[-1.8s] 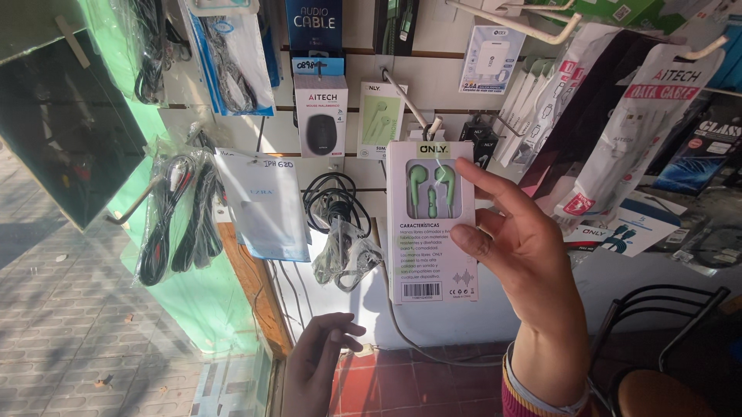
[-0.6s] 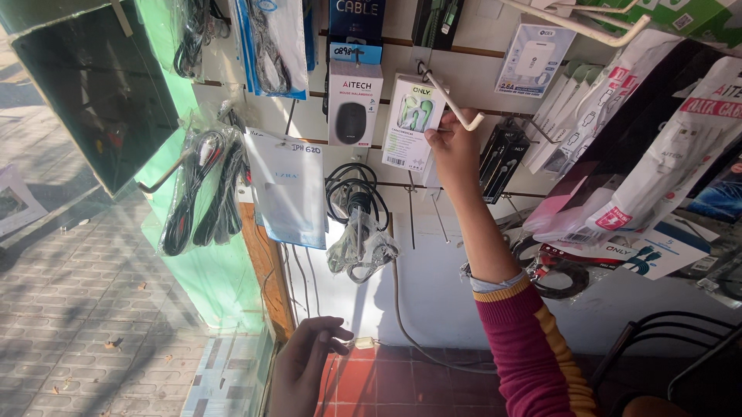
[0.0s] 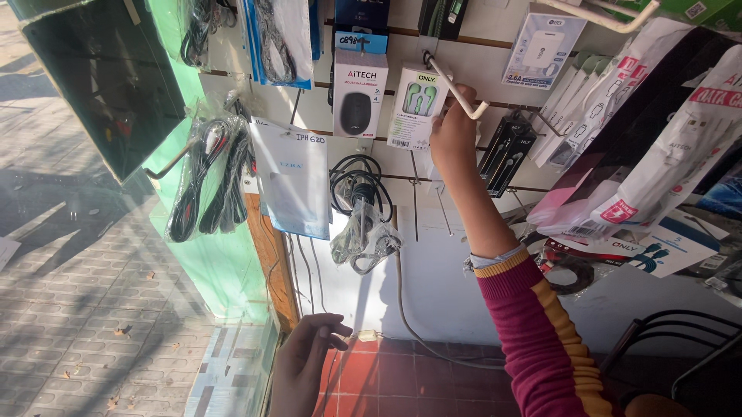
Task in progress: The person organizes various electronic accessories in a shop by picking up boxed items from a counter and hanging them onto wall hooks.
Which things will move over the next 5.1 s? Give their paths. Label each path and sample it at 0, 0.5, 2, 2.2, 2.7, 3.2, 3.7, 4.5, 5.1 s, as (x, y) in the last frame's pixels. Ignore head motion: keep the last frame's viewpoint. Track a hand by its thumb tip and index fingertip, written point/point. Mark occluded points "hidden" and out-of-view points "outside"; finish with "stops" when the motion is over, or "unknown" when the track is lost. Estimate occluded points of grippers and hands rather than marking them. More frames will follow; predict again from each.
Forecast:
left hand: (325, 327)/(341, 324) (320, 333)/(337, 330) (302, 345)/(319, 340) (310, 342)/(328, 340) (302, 350)/(320, 345) (302, 352)/(318, 349) (301, 351)/(316, 350) (293, 357)/(309, 355) (302, 364)/(316, 358)
right hand: (438, 118)/(449, 93) (417, 191)/(417, 172) (433, 207)/(424, 196) (414, 211)/(425, 202) (412, 219)/(417, 227) (410, 217)/(412, 217) (429, 220)/(431, 226) (415, 213)/(436, 202) (411, 174)/(402, 166)

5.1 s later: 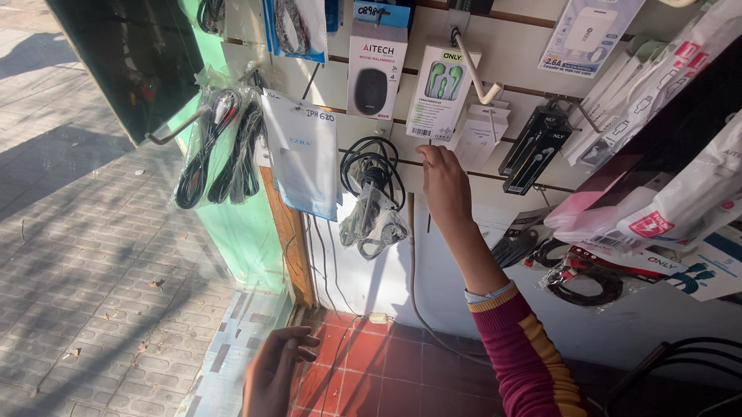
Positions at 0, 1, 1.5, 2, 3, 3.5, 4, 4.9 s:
black Thunder earphone box: hidden hidden hidden hidden hidden hidden outside (253, 258)
left hand: (293, 340)/(309, 336) outside outside unknown
right hand: (426, 160)/(418, 151) (346, 314)/(342, 305) outside unknown

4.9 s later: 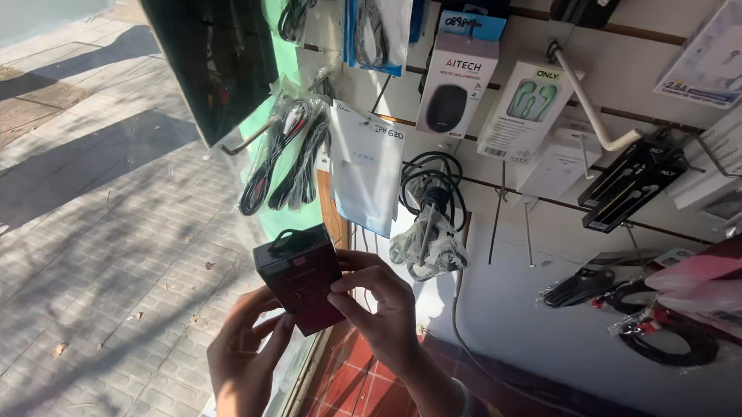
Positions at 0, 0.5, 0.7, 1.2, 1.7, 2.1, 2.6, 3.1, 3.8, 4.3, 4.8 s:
black Thunder earphone box: (305, 281) (481, 281) (496, 273) (488, 261) (483, 259) (481, 253) (489, 248) (474, 244) (475, 244) (479, 231) (488, 206)
thin metal slatwall hook: (495, 226) (495, 226) (495, 226) hidden hidden hidden hidden hidden (522, 200) (574, 235) (543, 222)
left hand: (292, 320)/(276, 290) (354, 287)/(365, 279) (371, 293)/(383, 292) (385, 298)/(399, 304) (386, 300)/(399, 306) (436, 298)/(430, 274) (466, 270)/(463, 251) (450, 263)/(449, 258) (450, 262)/(450, 259) (455, 249)/(459, 248) (463, 236)/(458, 237)
right hand: (332, 295)/(337, 288) (493, 304)/(525, 287) (510, 286)/(532, 261) (500, 267)/(515, 241) (496, 266)/(508, 239) (491, 260)/(506, 237) (504, 256)/(519, 235) (490, 265)/(498, 237) (526, 201)/(519, 195) (584, 226)/(567, 226) (496, 210)/(507, 192)

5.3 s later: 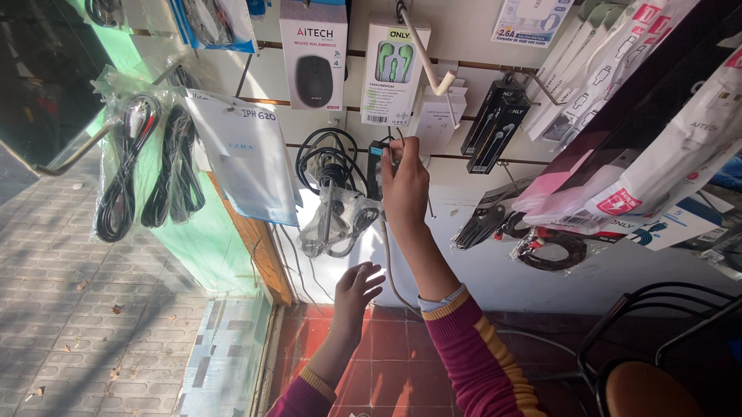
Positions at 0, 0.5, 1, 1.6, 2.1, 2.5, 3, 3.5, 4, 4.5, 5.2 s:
black Thunder earphone box: (380, 170) (380, 165) (380, 165) (384, 155) stops
thin metal slatwall hook: (415, 174) (418, 171) (426, 194) (413, 157) (398, 149) (398, 154) (396, 154) (400, 163) (423, 213) (337, 215) (331, 209)
left hand: (366, 266)/(371, 263) (341, 283)/(352, 282) (329, 296)/(341, 294) (307, 318)/(316, 318) (301, 325)/(308, 324) (298, 328)/(306, 327) (297, 330)/(305, 329) (294, 332)/(302, 332) (288, 330)/(299, 329) (328, 246)/(313, 221) (305, 216)/(318, 182)
right hand: (388, 151)/(393, 145) (396, 146)/(401, 148) (419, 174)/(423, 167) (394, 144)/(417, 142) (385, 140)/(398, 127) (386, 146)/(402, 135) (386, 143)/(380, 141) (383, 142)/(379, 138) (411, 198)/(413, 186) (321, 205)/(335, 209) (325, 223)/(327, 192)

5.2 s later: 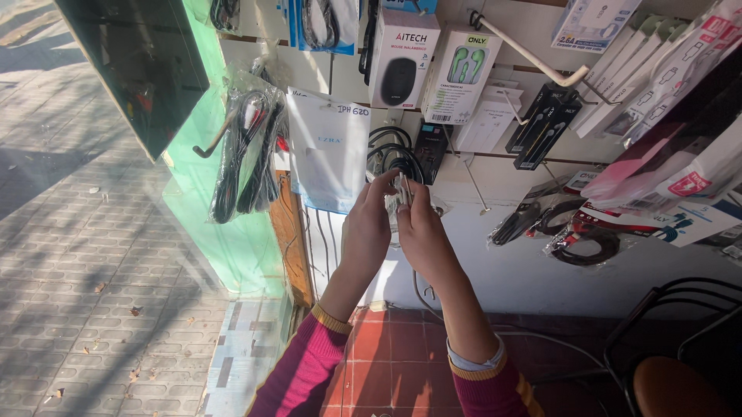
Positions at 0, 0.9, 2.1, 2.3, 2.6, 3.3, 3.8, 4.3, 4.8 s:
thin metal slatwall hook: (408, 197) (403, 203) (385, 296) (383, 353) outside outside hidden hidden hidden
left hand: (382, 204)/(397, 172) (376, 216)/(383, 191) (304, 361)/(293, 343) outside outside outside unknown
right hand: (404, 209)/(403, 182) (393, 202)/(390, 195) (419, 264)/(407, 279) (400, 293)/(394, 313) (387, 378)/(376, 393) outside unknown

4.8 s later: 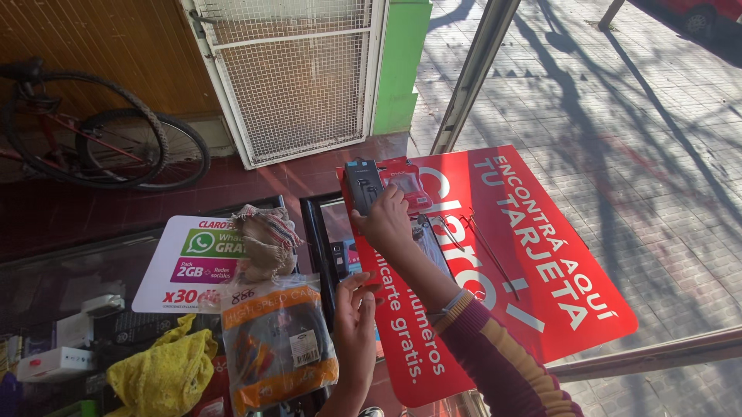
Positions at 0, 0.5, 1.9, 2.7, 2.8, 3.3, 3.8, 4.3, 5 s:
black Thunder earphone box: (365, 189) (366, 185) outside hidden hidden hidden hidden hidden hidden
left hand: (369, 294)/(366, 276) (368, 296)/(371, 278) outside outside outside outside outside outside outside

